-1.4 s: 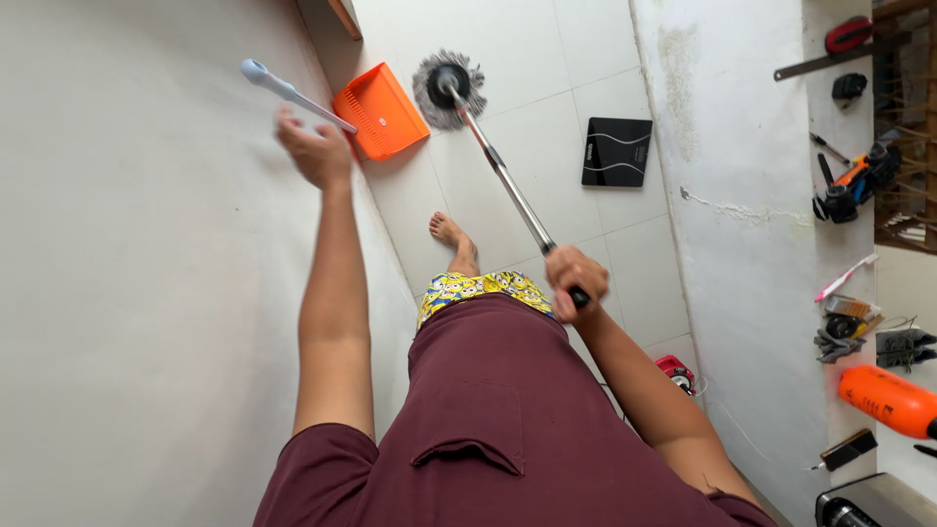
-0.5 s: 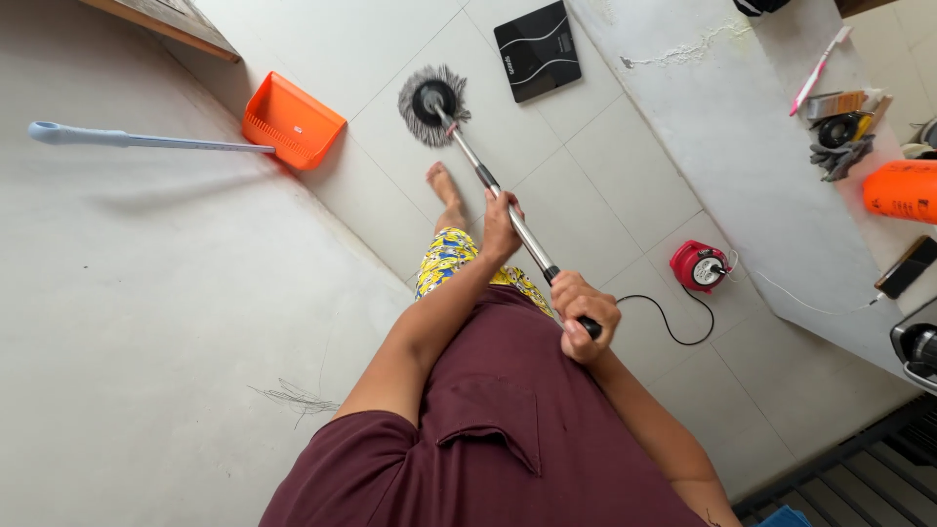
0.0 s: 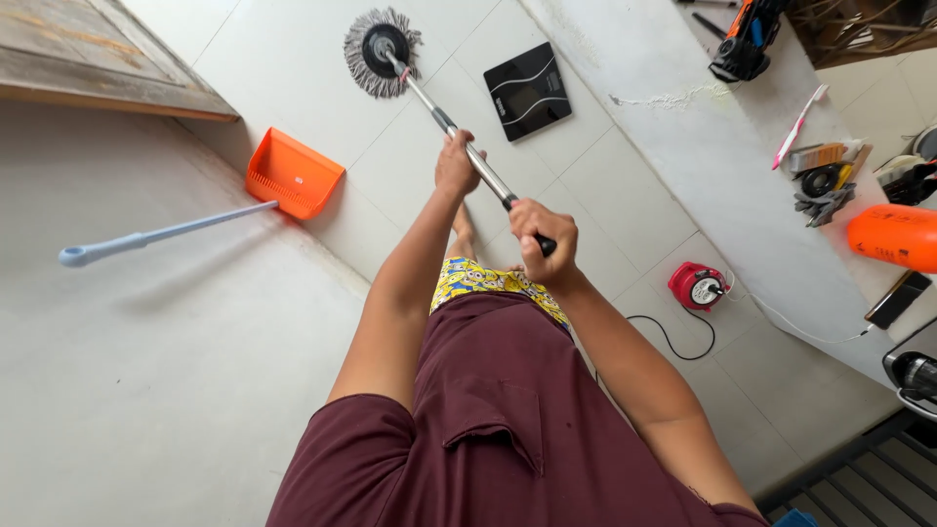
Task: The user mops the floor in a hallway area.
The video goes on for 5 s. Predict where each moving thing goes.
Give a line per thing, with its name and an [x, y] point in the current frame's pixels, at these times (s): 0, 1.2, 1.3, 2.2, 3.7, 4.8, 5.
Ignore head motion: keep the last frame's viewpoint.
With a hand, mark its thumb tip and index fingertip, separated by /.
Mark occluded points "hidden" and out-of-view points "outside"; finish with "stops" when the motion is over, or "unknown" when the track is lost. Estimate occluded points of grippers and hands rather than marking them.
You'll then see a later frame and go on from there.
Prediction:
spin mop with metal handle: [442, 119] [677, 197] [686, 201] [619, 68] [525, 101] [591, 240] [554, 192]
black bathroom scale: [527, 91] [604, 148] [617, 159] [619, 184] stops
left hand: [481, 150]/[468, 136] [665, 234]/[653, 224] [679, 244]/[664, 236] [608, 126]/[601, 116] [547, 155]/[536, 121] [606, 245]/[601, 241] [566, 220]/[550, 192]
right hand: [523, 232]/[530, 239] [787, 344]/[789, 351] [792, 349]/[796, 356] [722, 186]/[721, 198] [636, 220]/[639, 225] [715, 396]/[716, 387] [648, 276]/[651, 279]

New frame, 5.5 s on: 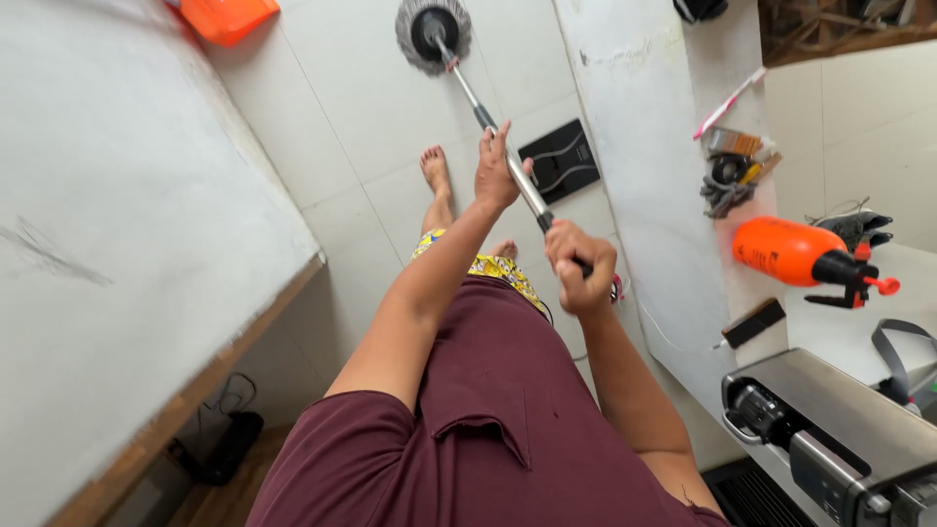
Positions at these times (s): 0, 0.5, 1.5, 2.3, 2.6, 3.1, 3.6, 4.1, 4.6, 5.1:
spin mop with metal handle: [483, 117] [480, 191] [469, 243] outside [296, 108] [407, 303] [295, 213] [340, 368] [307, 370] [220, 269]
left hand: [531, 172]/[506, 127] [513, 211]/[506, 211] [511, 262]/[502, 244] [378, 178]/[366, 161] [409, 165]/[386, 153] [464, 295]/[461, 287] [379, 237]/[363, 204] [416, 351]/[400, 347] [380, 347]/[377, 354] [305, 245]/[301, 248]
right hand: [564, 262]/[570, 270] [555, 355]/[564, 349] [557, 408]/[564, 404] outside/[321, 14] [371, 220]/[374, 225] [468, 476]/[485, 465] [360, 338]/[374, 335] [400, 519]/[414, 504] outside/[379, 512] [261, 403]/[282, 390]

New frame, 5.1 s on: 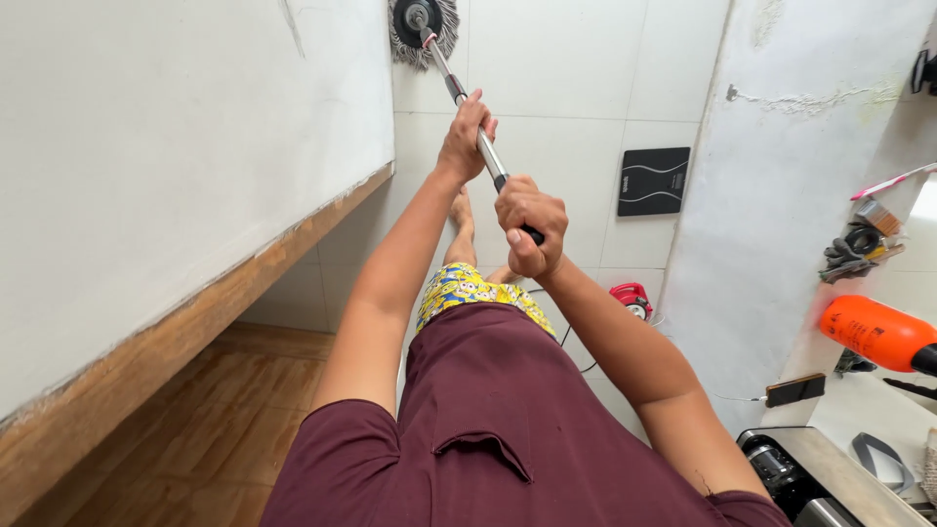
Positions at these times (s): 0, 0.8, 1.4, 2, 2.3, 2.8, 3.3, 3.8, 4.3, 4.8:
spin mop with metal handle: [454, 88] [456, 90] [487, 344] [441, 203] [448, 286] [485, 227] [548, 266] [646, 395] [667, 216] [694, 347]
left hand: [492, 120]/[485, 121] [492, 143]/[478, 131] [502, 324]/[499, 320] [468, 231]/[459, 211] [481, 287]/[469, 287] [497, 226]/[494, 223] [551, 274]/[545, 255] [626, 393]/[628, 382] [619, 252]/[635, 223] [658, 354]/[655, 334]
right hand: [509, 234]/[518, 233] [493, 255]/[501, 251] [551, 510]/[554, 498] [466, 369]/[472, 366] [486, 470]/[488, 460] [510, 398]/[516, 393] [580, 423]/[585, 425] outside [694, 368]/[692, 371] outside

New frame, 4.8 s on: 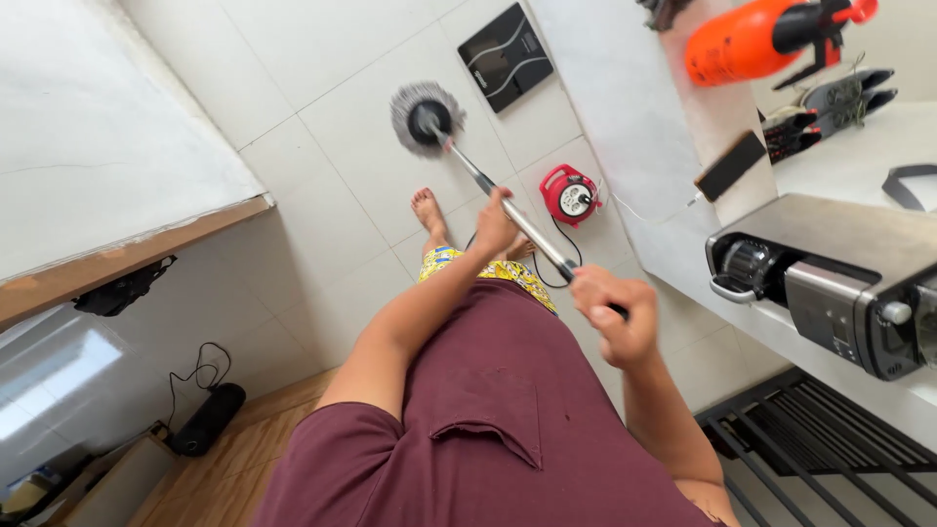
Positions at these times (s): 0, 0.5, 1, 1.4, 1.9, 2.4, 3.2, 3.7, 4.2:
spin mop with metal handle: [486, 183] [629, 213] [645, 127] [607, 27] outside [658, 188] [545, 41] [603, 204] [614, 262]
black bathroom scale: [505, 57] [505, 57] outside outside hidden hidden hidden hidden hidden
left hand: [524, 215]/[509, 197] [634, 234]/[620, 230] [634, 171]/[627, 168] [603, 92]/[594, 91] [549, 37]/[546, 24] [638, 225]/[639, 212] [545, 107]/[530, 61] [615, 236]/[612, 219] [633, 266]/[622, 270]
right hand: [598, 313]/[605, 322] [731, 378]/[728, 380] [773, 281]/[768, 279] [747, 158]/[741, 161] [669, 80]/[667, 87] [803, 332]/[798, 335] [626, 162]/[623, 170] [746, 337]/[742, 342] [770, 404]/[762, 397]

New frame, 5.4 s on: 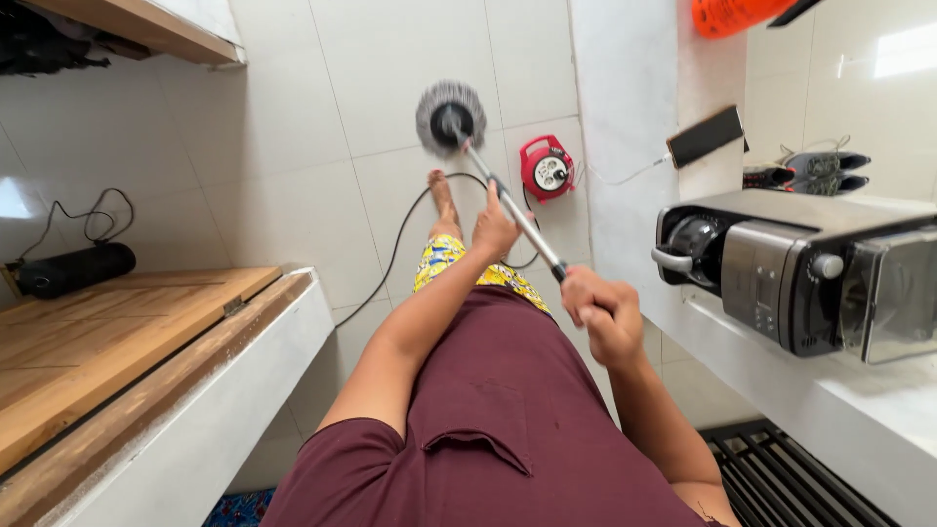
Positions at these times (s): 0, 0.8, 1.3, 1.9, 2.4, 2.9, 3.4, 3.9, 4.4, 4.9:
spin mop with metal handle: [496, 186] outside [340, 125] [388, 264] [192, 102] [214, 151] [289, 312] [118, 94] [188, 220] [333, 391]
left hand: [530, 215]/[486, 177] [416, 130]/[389, 95] [428, 198]/[394, 162] [441, 275]/[434, 264] [333, 187]/[306, 165] [342, 234]/[307, 210] [362, 301]/[360, 290] [282, 190]/[262, 170] [342, 254]/[308, 234] [403, 352]/[392, 346]
right hand: [587, 313]/[593, 320] [445, 92]/[444, 107] [415, 236]/[421, 246] [410, 402]/[427, 398] [274, 187]/[289, 193] [283, 230]/[288, 238] [284, 474]/[307, 466] [186, 157]/[193, 169] [283, 317]/[289, 322] [370, 514]/[388, 500]

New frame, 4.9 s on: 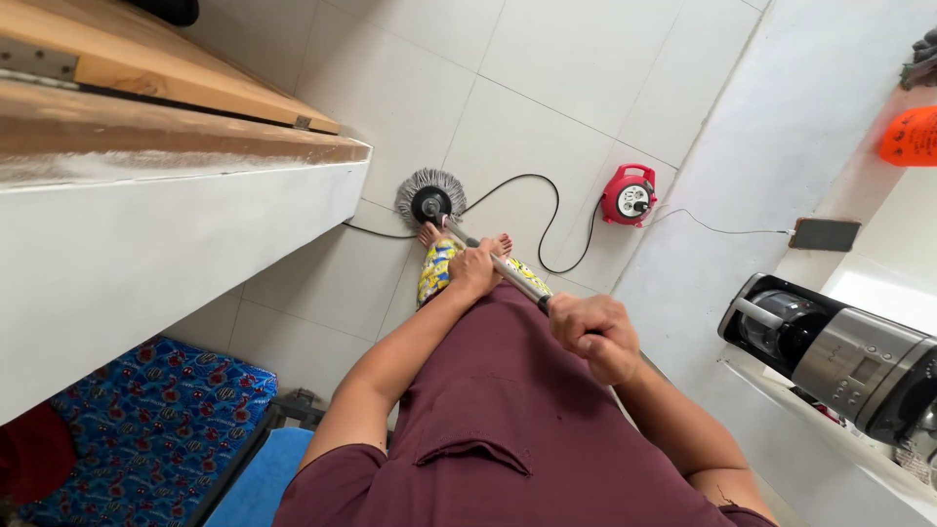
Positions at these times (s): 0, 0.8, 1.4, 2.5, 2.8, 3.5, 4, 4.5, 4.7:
spin mop with metal handle: [471, 243] [379, 190] [424, 280] [502, 316] [451, 308] [646, 365] [697, 363] [747, 316] [764, 285]
red extension cord reel: [628, 196] [628, 196] [628, 196] [628, 196] [628, 196] [628, 196] [628, 196] [827, 231] [851, 207]
left hand: [504, 258]/[491, 247] [431, 197]/[427, 194] [454, 276]/[451, 274] [508, 329]/[503, 318] [464, 305]/[458, 300] [600, 368]/[607, 359] [631, 368]/[638, 365] [665, 325]/[670, 324] [675, 296]/[679, 294]
right hand: [582, 347]/[589, 347] [404, 336]/[411, 332] [479, 423]/[480, 422] [558, 489]/[562, 484] [503, 472]/[507, 470] outside outside [818, 493]/[813, 491] [838, 452]/[831, 451]

